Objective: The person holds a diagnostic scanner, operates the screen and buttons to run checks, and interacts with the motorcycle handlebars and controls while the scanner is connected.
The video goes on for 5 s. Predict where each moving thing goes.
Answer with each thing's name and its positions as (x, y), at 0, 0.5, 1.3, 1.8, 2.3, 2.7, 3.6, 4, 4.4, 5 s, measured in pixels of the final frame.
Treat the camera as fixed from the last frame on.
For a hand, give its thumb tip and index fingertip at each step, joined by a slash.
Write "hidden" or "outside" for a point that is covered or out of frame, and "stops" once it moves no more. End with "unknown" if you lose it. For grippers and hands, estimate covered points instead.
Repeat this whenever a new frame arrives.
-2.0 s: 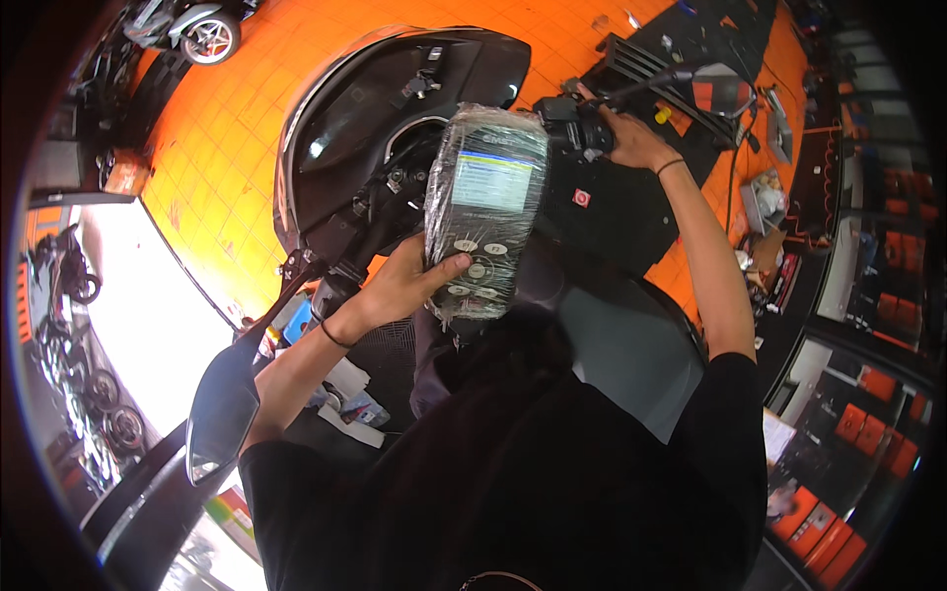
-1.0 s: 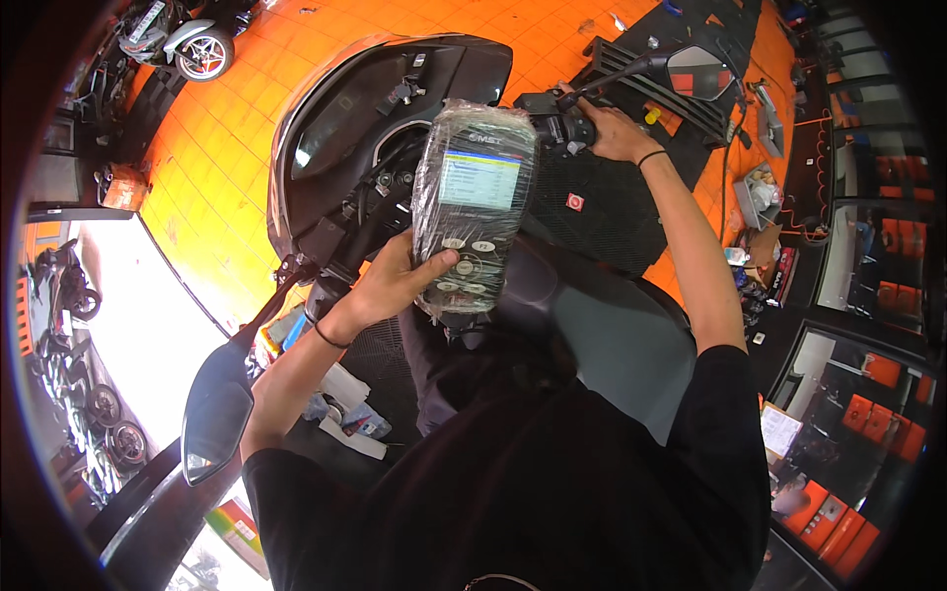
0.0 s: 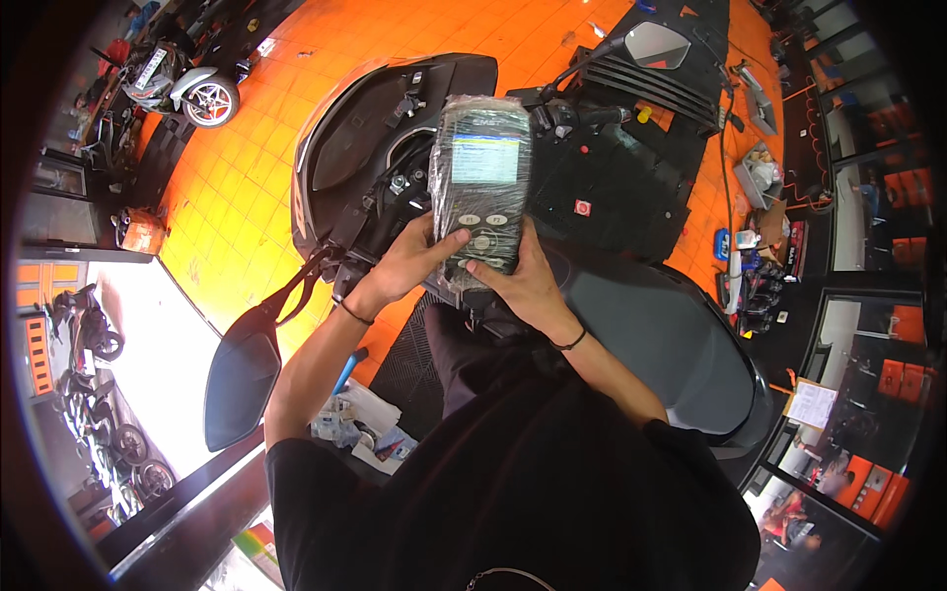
right hand: (472, 265)/(501, 212) (482, 266)/(507, 213) (483, 259)/(505, 215) (484, 258)/(505, 217) (483, 261)/(505, 213) (483, 256)/(503, 212) (487, 256)/(502, 207) (493, 268)/(501, 206) stops

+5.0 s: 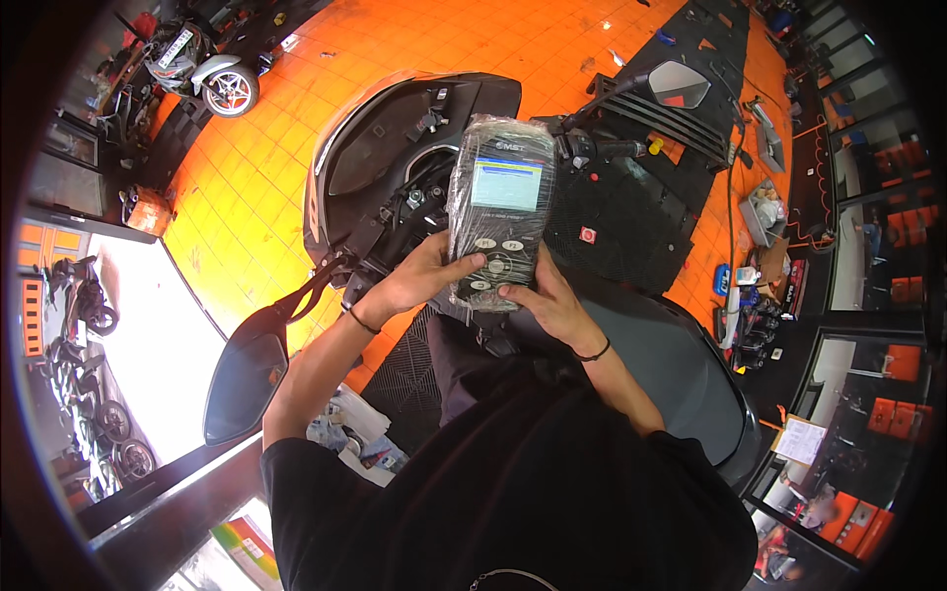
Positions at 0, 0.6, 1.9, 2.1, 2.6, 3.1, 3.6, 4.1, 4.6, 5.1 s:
left hand: (485, 260)/(494, 242) (484, 260)/(494, 241) (482, 259)/(492, 243) (484, 262)/(492, 248) (482, 262)/(490, 247) (483, 260)/(489, 247) (479, 265)/(486, 252) (473, 266)/(478, 261) stops
right hand: (502, 291)/(513, 228) (501, 291)/(514, 228) (497, 293)/(507, 234) (497, 294)/(507, 235) (497, 292)/(507, 232) (496, 278)/(500, 240) (493, 277)/(497, 245) stops

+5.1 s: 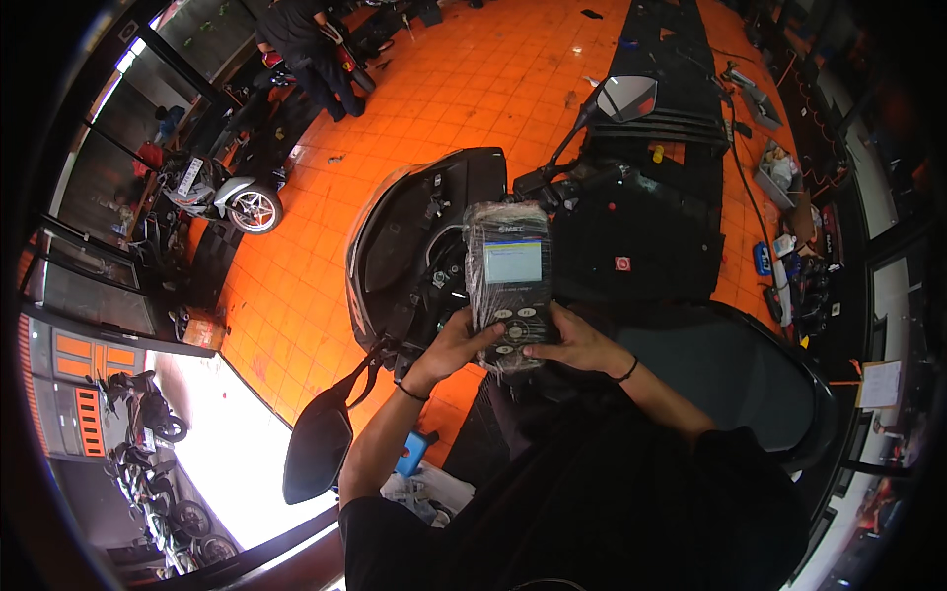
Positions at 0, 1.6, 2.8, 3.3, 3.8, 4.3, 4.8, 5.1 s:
left hand: (504, 328)/(510, 318) (510, 355)/(512, 311) stops

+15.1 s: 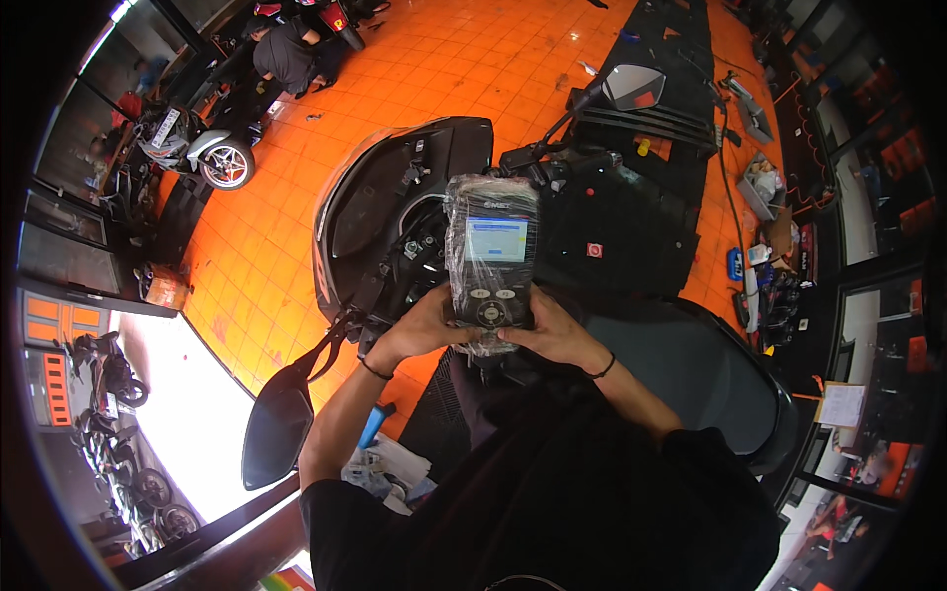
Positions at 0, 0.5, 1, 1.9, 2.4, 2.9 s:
plastic-wrapped diagnostic scanner: (493, 266) (492, 267) (492, 267) (481, 268) (474, 265) (471, 300)
left hand: (483, 337)/(488, 290) (478, 336)/(486, 287) (481, 338)/(487, 289) (474, 335)/(481, 288) (467, 334)/(473, 290) (463, 358)/(464, 323)

